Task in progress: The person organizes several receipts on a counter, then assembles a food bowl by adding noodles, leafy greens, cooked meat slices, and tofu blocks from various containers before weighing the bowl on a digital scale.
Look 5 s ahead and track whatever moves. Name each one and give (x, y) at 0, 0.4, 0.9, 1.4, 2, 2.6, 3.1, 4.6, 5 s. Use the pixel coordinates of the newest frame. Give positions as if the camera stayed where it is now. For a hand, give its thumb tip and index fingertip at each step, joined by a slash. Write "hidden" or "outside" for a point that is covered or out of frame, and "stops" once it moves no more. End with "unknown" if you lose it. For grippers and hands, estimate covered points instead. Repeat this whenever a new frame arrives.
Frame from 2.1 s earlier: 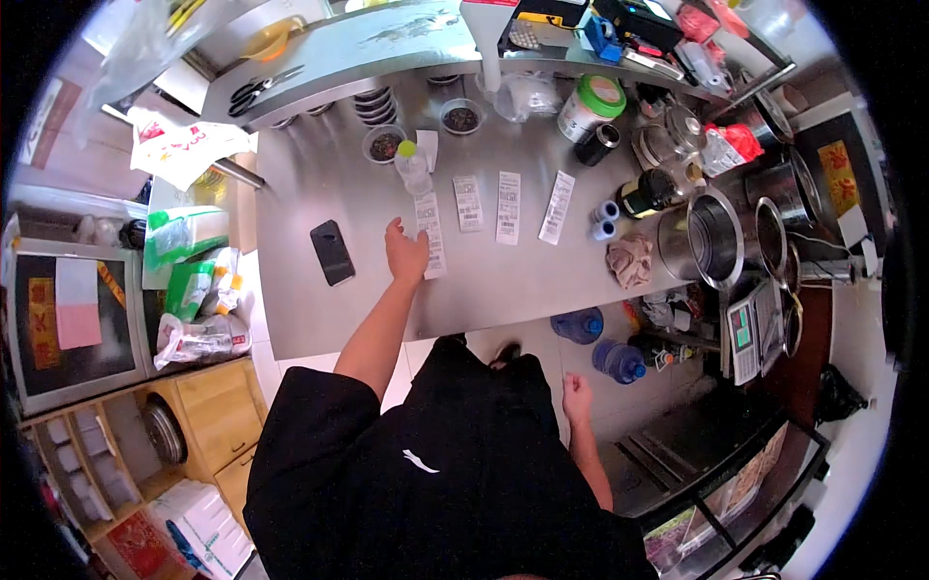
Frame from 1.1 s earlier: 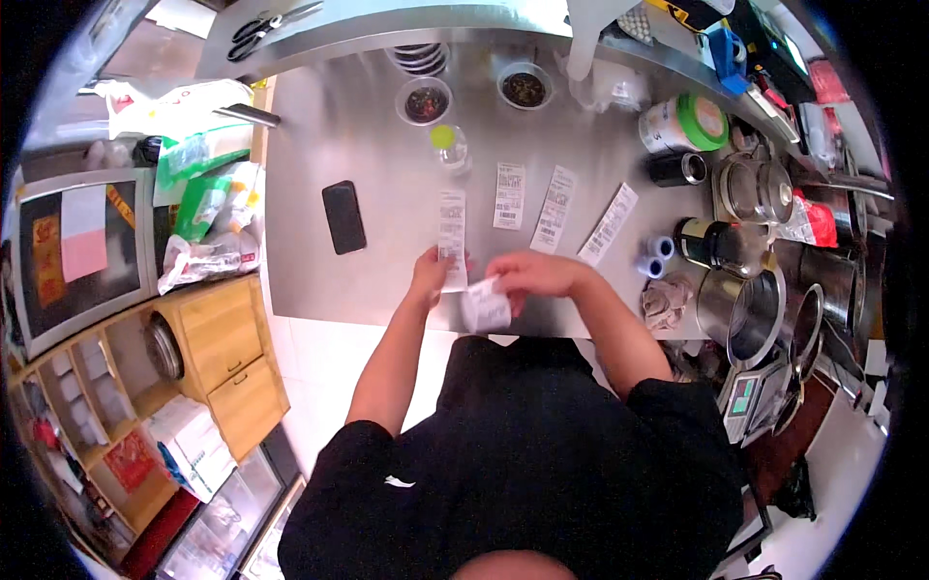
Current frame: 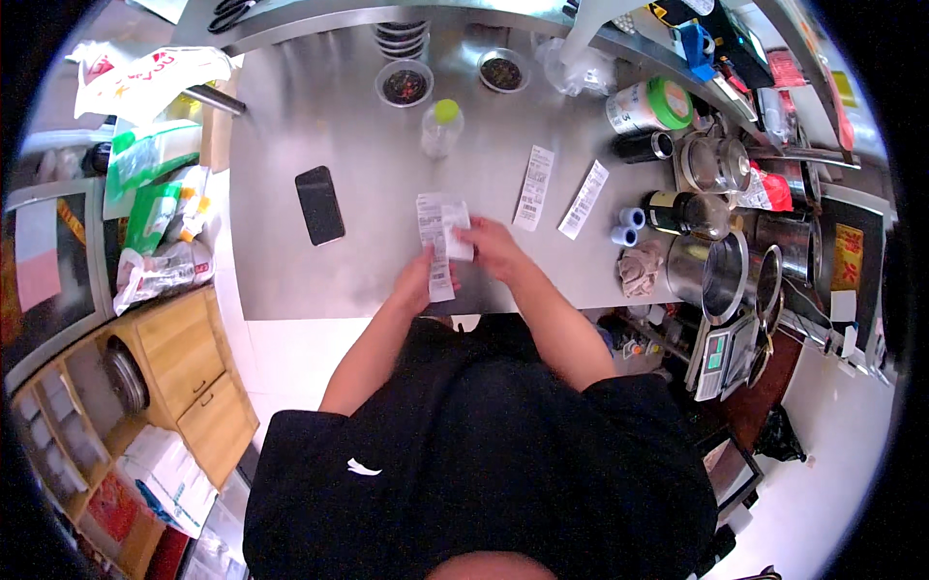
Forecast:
printed paper receipt: (534, 187) (534, 187) (530, 206) (459, 247) (483, 249) hidden hidden hidden hidden
printed paper receipt: (584, 199) (584, 199) (584, 199) (584, 199) (536, 230) (494, 226) (496, 243) (415, 206) (415, 206)
long order ticket with barcode: hidden hidden hidden hidden hidden hidden hidden (608, 166) (574, 296)
left hand: (435, 247)/(451, 253) (453, 258)/(462, 255) (451, 249)/(464, 251) (471, 252)/(477, 253) (484, 237)/(497, 245) (511, 233)/(514, 222) (485, 180)/(496, 179) (408, 172)/(358, 157) (561, 319)/(567, 294)
right hand: (459, 228)/(464, 223) (456, 270)/(476, 255) (514, 219)/(528, 221) (494, 258)/(503, 265) (528, 236)/(532, 232) (513, 259)/(512, 258) (515, 283)/(511, 283) (624, 156)/(614, 153) (601, 294)/(604, 269)

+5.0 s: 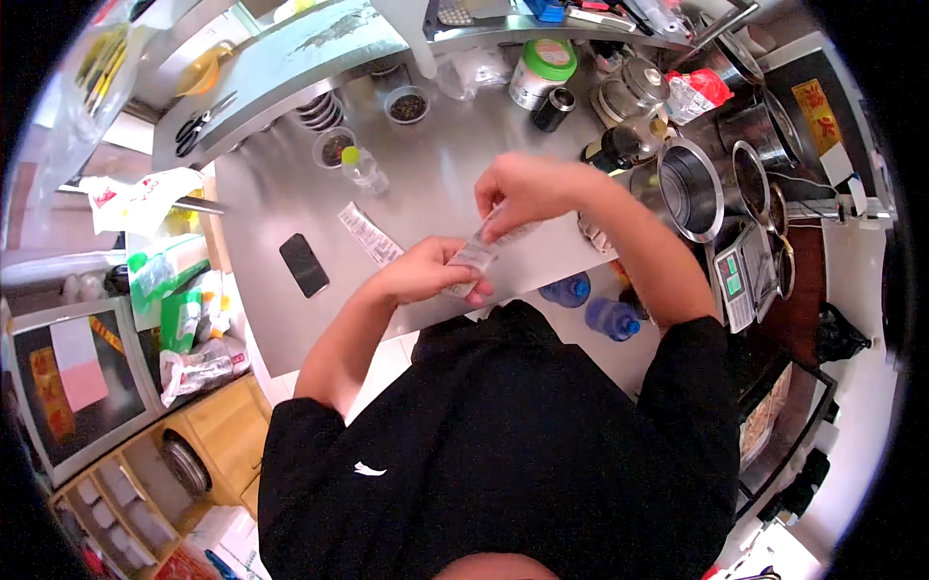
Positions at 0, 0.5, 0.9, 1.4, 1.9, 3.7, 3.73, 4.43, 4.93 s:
long order ticket with barcode: (482, 251) (517, 344) (471, 383) (313, 470) (235, 523) (103, 204) (106, 200) (163, 109) (183, 39)
beige door curtain: hidden hidden hidden hidden (169, 508) (87, 171) (91, 164) (44, 175) hidden
left hand: (478, 274)/(489, 256) (519, 360)/(533, 345) (492, 395)/(502, 373) (329, 478)/(328, 451) (206, 529)/(196, 510) (110, 188)/(112, 182) (115, 182)/(117, 176) (86, 122)/(87, 123) (185, 22)/(196, 20)
right hand: (495, 236)/(495, 216) (535, 265)/(520, 263) (517, 270)/(507, 272) (383, 486)/(378, 477) (286, 527)/(294, 527) (101, 232)/(104, 244) (103, 226)/(106, 238) (158, 114)/(157, 121) (172, 62)/(170, 67)

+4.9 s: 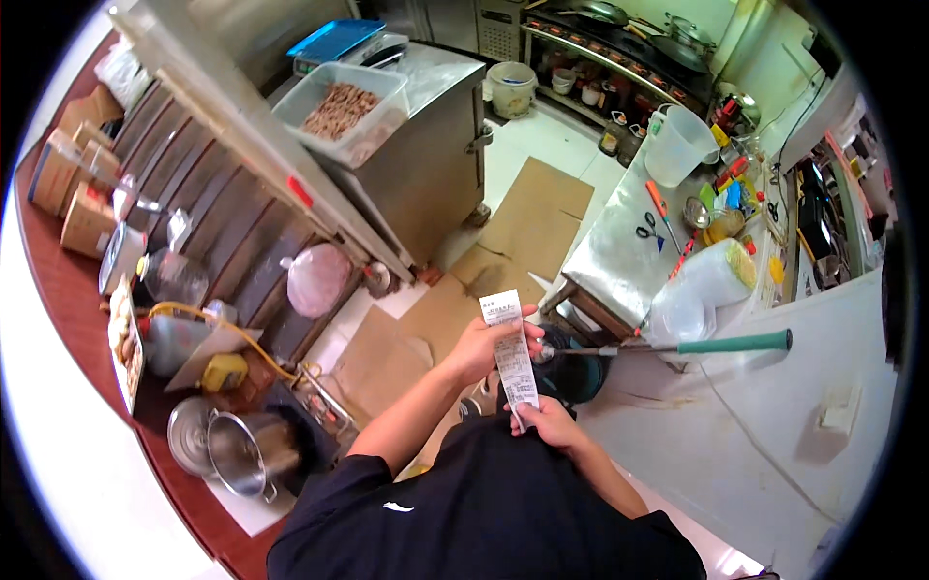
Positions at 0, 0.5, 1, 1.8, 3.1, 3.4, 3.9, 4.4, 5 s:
long order ticket with barcode: (512, 355) (508, 156) (579, 64) outside outside outside stops
left hand: (519, 323)/(532, 310) (498, 120)/(509, 123) (587, 59)/(579, 70) outside (382, 1)/(381, 3) (373, 35)/(372, 37) (367, 29)/(366, 31) (377, 15)/(372, 21) (381, 19)/(384, 20)
right hand: (519, 404)/(509, 413) (507, 219)/(499, 227) (576, 114)/(572, 115) (533, 34)/(531, 38) outside outside outside outside outside

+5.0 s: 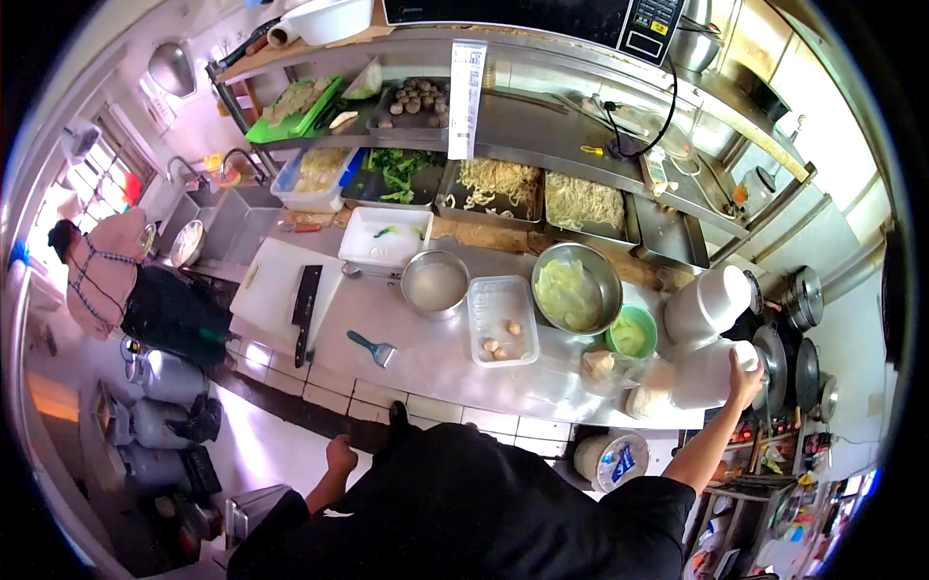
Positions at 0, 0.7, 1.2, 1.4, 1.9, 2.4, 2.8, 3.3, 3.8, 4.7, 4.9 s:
white plastic bowl: (742, 371) (495, 331) (329, 325) (335, 311) (323, 350) (322, 327) (336, 305) (320, 322) (367, 253) (362, 248) (349, 246)
handful of noodles: hidden hidden hidden hidden hidden hidden hidden hidden (483, 191) (351, 249) (335, 246)
left hand: (351, 452)/(350, 440) (330, 350)/(342, 352) (281, 298)/(313, 298) (287, 288)/(317, 284) (277, 332)/(300, 325) (281, 307)/(304, 302) (293, 286)/(317, 281) (286, 301)/(302, 295) (326, 244)/(347, 241) (328, 259)/(342, 249) (317, 262)/(328, 249)
right hand: (735, 351)/(762, 361) (551, 311)/(515, 303) (374, 270)/(376, 275) (457, 230)/(468, 227) (500, 202)/(511, 194) (512, 183)/(516, 181) (513, 189)/(512, 187) (484, 217)/(498, 206) (485, 180)/(487, 175) (366, 233)/(365, 227) (341, 257)/(337, 247)

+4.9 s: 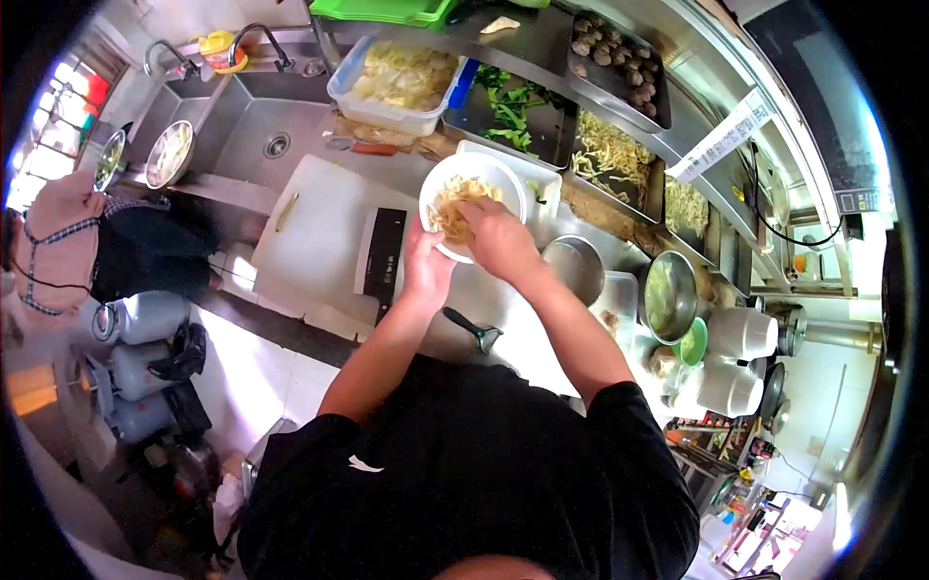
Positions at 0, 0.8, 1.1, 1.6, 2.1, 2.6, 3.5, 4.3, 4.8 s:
white plastic bowl: (472, 206) (396, 183) (368, 181) (351, 188) (363, 162) (361, 177) (362, 189) stops
handful of noodles: (462, 209) (386, 192) (360, 186) (343, 192) (358, 174) (363, 203) hidden hidden hidden
handful of pale cabbage pieces: hidden hidden hidden (409, 71) (427, 80) (348, 181) (355, 189) stops
left hand: (438, 232)/(440, 204) (371, 212)/(372, 185) (345, 211)/(343, 190) (326, 220)/(325, 202) (345, 183)/(340, 187) (341, 206)/(336, 192) (335, 222)/(338, 197) stops
right hand: (472, 228)/(464, 211) (407, 182)/(400, 169) (402, 91)/(414, 60) (404, 59)/(413, 41) (436, 80)/(436, 68) (376, 172)/(379, 156) (391, 177)/(373, 162) (379, 197)/(373, 187) (386, 189)/(384, 182)

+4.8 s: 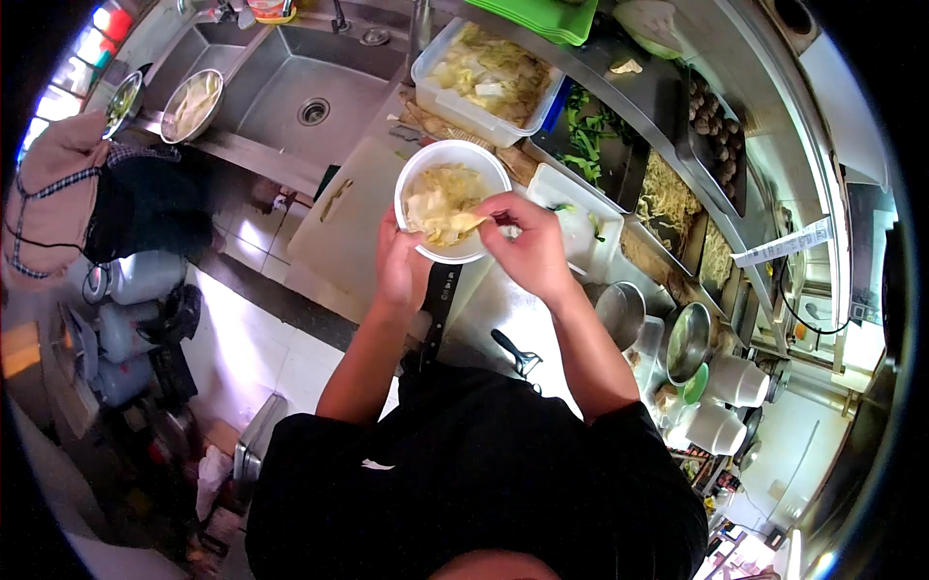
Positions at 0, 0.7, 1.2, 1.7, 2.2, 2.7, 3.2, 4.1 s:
white plastic bowl: (453, 202) (453, 205) (499, 214) (545, 213) (529, 207) (492, 199) (512, 198) (595, 300)
handful of pale cabbage pieces: (444, 204) (452, 208) (496, 213) (538, 218) (521, 224) (493, 209) (512, 212) (593, 315)
handful of leafy greens: hidden (598, 147) (577, 143) (612, 154) (527, 196) (495, 184) (510, 184) (634, 311)
left hand: (418, 232)/(416, 196) (419, 234)/(424, 197) (463, 237)/(464, 205) (522, 225)/(502, 207) (499, 228)/(496, 200) (466, 224)/(460, 197) (478, 222)/(477, 193) (576, 335)/(577, 288)
right hand: (491, 217)/(491, 209) (542, 166)/(542, 154) (573, 155)/(581, 145) (613, 162)/(613, 160) (569, 206)/(567, 190) (568, 163)/(576, 148) (603, 165)/(604, 166) (692, 278)/(702, 268)

